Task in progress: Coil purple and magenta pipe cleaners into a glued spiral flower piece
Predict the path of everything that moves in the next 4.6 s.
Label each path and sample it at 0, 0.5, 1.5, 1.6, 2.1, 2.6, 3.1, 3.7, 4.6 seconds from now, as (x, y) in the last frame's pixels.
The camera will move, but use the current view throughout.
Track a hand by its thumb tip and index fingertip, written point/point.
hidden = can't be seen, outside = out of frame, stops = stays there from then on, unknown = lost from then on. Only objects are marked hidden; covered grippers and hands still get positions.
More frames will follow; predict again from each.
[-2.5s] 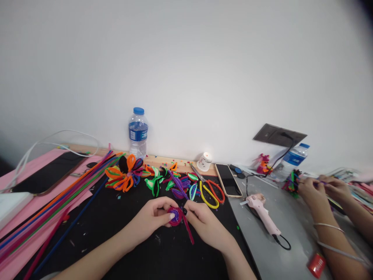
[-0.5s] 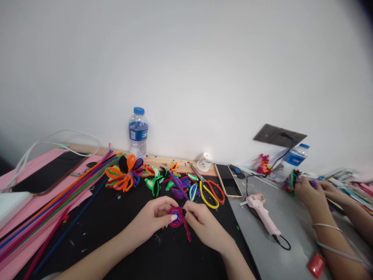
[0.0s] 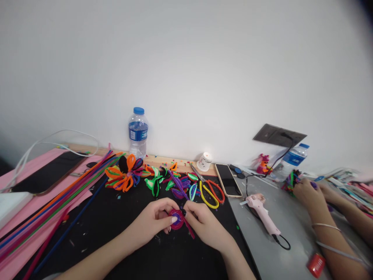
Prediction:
left hand: (178, 219)/(178, 213) (178, 214)/(178, 209) (177, 214)/(177, 207) (177, 215)/(178, 205) (176, 216)/(178, 208) stops

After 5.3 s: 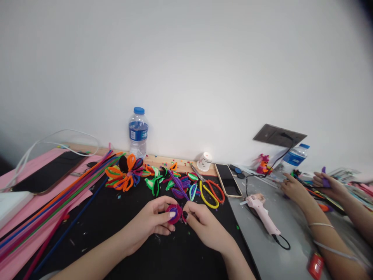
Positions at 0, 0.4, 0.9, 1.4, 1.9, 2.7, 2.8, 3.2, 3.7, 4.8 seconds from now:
left hand: (177, 213)/(178, 207) (178, 213)/(179, 209) (177, 214)/(178, 207) (177, 213)/(176, 206) (176, 211)/(176, 204) (175, 208)/(175, 201) (175, 208)/(175, 201) (174, 207)/(174, 201) (175, 207)/(174, 199) (175, 207)/(174, 194)
right hand: (187, 216)/(190, 223) (189, 215)/(191, 222) (189, 214)/(190, 222) (187, 213)/(188, 223) (185, 213)/(186, 221) (183, 211)/(181, 219) (182, 212)/(180, 218) (182, 209)/(180, 216) (181, 210)/(177, 216) (208, 195)/(212, 204)

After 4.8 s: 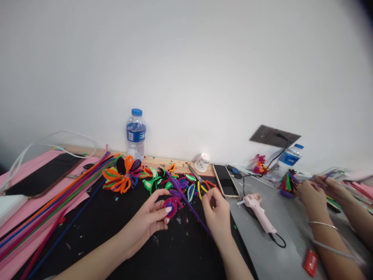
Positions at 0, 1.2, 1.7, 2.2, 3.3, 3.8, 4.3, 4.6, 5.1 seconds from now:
pink hot glue gun: (259, 212) (260, 206) (261, 206) (283, 205) (200, 215) stops
left hand: (173, 207)/(172, 195) (175, 207)/(173, 203) (175, 207)/(173, 204) (171, 204)/(171, 198) stops
right hand: (205, 195)/(209, 204) (261, 213)/(263, 209) (263, 214)/(264, 209) (269, 214)/(272, 219) (198, 225)/(196, 225) (197, 224)/(199, 227) stops

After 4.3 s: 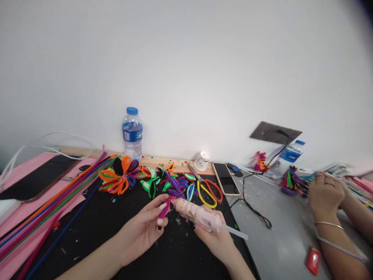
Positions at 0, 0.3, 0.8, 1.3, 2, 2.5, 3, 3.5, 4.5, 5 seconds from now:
purple and magenta pipe cleaner spiral: (166, 207) (166, 207) (166, 207) (166, 207) (167, 207) (167, 210) (170, 215) (174, 222) (174, 224) (174, 225)
pink hot glue gun: (199, 216) (200, 216) (202, 218) (204, 218) (214, 211) (268, 194) (257, 203) (256, 207) stops
left hand: (165, 207)/(166, 197) (166, 208)/(167, 197) (165, 207)/(167, 198) (166, 207)/(167, 197) (167, 206)/(168, 197) (170, 207)/(170, 199) (174, 210)/(172, 207) (179, 218)/(177, 215) (180, 222)/(179, 217) (179, 222)/(179, 217)
right hand: (196, 224)/(200, 228) (196, 224)/(199, 228) (197, 225)/(201, 229) (198, 225)/(203, 229) (202, 218)/(201, 213) (263, 203)/(269, 199) (264, 201)/(271, 200) (202, 208)/(204, 218) (187, 216)/(188, 227) (186, 219)/(188, 231)

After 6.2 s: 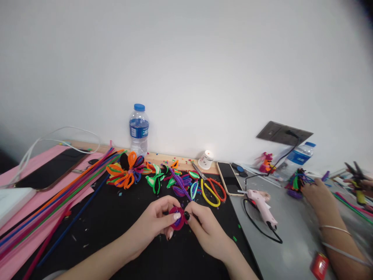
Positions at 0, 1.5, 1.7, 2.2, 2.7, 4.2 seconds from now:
left hand: (182, 213)/(180, 212) (180, 209)/(179, 209) (180, 209)/(179, 208) (179, 209)/(180, 200) (179, 209)/(180, 206) (179, 209)/(178, 207)

